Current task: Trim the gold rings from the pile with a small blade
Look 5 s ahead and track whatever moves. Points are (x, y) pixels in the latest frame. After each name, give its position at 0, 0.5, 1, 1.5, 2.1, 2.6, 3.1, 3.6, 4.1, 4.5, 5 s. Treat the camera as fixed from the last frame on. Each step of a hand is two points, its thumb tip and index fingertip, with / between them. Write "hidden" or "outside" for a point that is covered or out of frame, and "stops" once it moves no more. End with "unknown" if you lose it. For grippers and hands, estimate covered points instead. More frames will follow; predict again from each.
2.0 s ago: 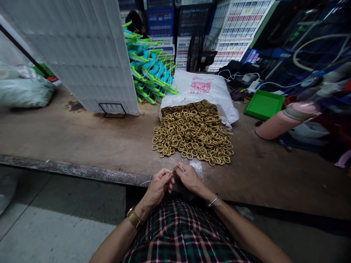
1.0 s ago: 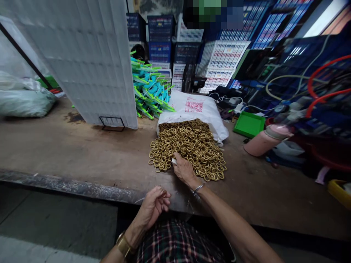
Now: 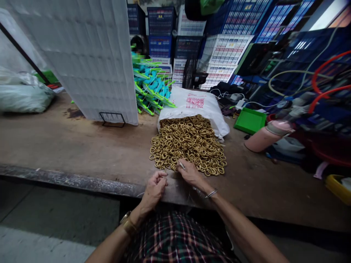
small blade with pale handle: (182, 166) (176, 173) (175, 174) (175, 177) (170, 183) (165, 173) (165, 172) (175, 171) (173, 172) (174, 171) (171, 180)
left hand: (168, 178)/(167, 176) (168, 181)/(172, 178) (170, 181)/(169, 186) (166, 180)/(168, 184) (165, 180)/(165, 187) (156, 183)/(158, 192) (153, 178)/(154, 186) (166, 174)/(166, 175) (168, 176)/(167, 180) (166, 177)/(166, 181) (164, 175)/(164, 181)
right hand: (178, 167)/(178, 170) (170, 179)/(171, 180) (169, 176)/(173, 181) (172, 179)/(171, 183) (172, 187)/(167, 184) (168, 175)/(166, 172) (169, 175)/(166, 171) (167, 176)/(170, 179) (167, 173)/(172, 179) (167, 172)/(172, 180) (172, 182)/(169, 184)

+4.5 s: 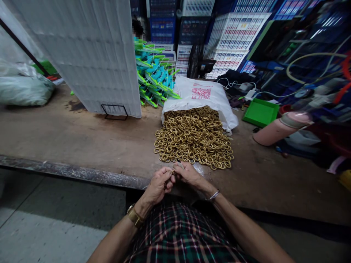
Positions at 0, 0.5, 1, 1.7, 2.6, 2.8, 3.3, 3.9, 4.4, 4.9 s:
small blade with pale handle: (179, 165) (176, 173) (173, 170) (166, 156) (174, 164) (175, 165) (172, 172) (170, 162) (167, 159) (176, 161)
left hand: (172, 171)/(172, 175) (170, 170)/(170, 174) (171, 174)/(170, 180) (158, 172)/(158, 171) (166, 167)/(165, 171) (168, 169)/(168, 174) (167, 169)/(166, 174) (164, 170)/(164, 178) (157, 170)/(158, 174) (161, 165)/(161, 169)
right hand: (172, 166)/(177, 174) (178, 176)/(175, 178) (177, 173)/(173, 172) (170, 160)/(167, 157) (167, 165)/(170, 169) (168, 166)/(170, 169) (176, 176)/(170, 174) (173, 165)/(169, 162) (171, 161)/(167, 159) (167, 162)/(168, 164)

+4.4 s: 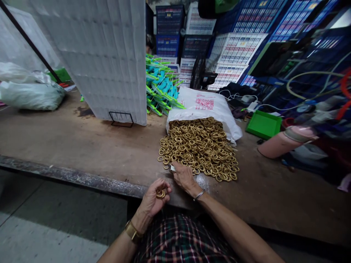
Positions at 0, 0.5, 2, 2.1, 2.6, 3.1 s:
small blade with pale handle: (172, 168) (182, 170) (182, 173) (182, 176) (175, 182) (176, 176)
small bunch of gold rings: (161, 194) (164, 190) (170, 193) (169, 193) hidden hidden
gold ring: hidden (171, 174) (175, 180) (175, 180) (173, 182) (173, 184)
left hand: (164, 180)/(164, 183) (167, 175)/(167, 178) (174, 180)/(173, 185) (174, 180)/(173, 185) (173, 179)/(171, 185) (172, 185)/(171, 191)
right hand: (176, 170)/(172, 168) (173, 172)/(174, 173) (178, 175)/(176, 180) (178, 177)/(176, 180) (179, 187)/(174, 185) (180, 180)/(176, 177)

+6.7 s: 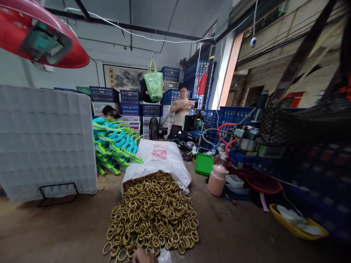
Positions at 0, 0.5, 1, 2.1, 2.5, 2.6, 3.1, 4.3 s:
small blade with pale handle: hidden hidden hidden (141, 259) (139, 259) (138, 261) outside outside

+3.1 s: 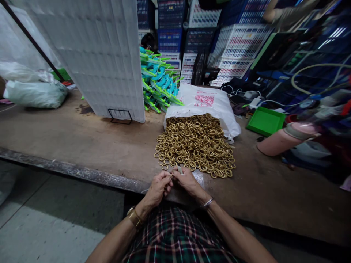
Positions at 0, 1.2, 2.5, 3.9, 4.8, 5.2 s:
small blade with pale handle: (179, 169) (173, 177) (167, 168) (171, 178) (175, 165) (178, 165)
left hand: (172, 175)/(171, 180) (169, 174)/(168, 180) (157, 176)/(156, 176) (166, 176)/(166, 179) (162, 176)/(162, 179) (160, 175)/(161, 177)
right hand: (172, 171)/(174, 177) (176, 181)/(170, 178) (171, 173)/(168, 167) (174, 181)/(170, 181) (176, 166)/(176, 163) (177, 166)/(177, 166)

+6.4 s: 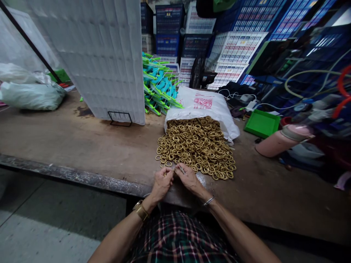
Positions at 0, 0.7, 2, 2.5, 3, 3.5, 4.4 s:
left hand: (175, 171)/(174, 175) (175, 172)/(173, 175) (169, 169)/(169, 174) (166, 168)/(165, 173) (171, 170)/(169, 170) (169, 171)/(171, 173) (174, 176)/(175, 179)
right hand: (175, 169)/(175, 173) (181, 176)/(177, 175) (172, 167)/(173, 174) (172, 166)/(172, 170) (172, 169)/(172, 171) (176, 167)/(174, 163) (179, 171)/(180, 177)

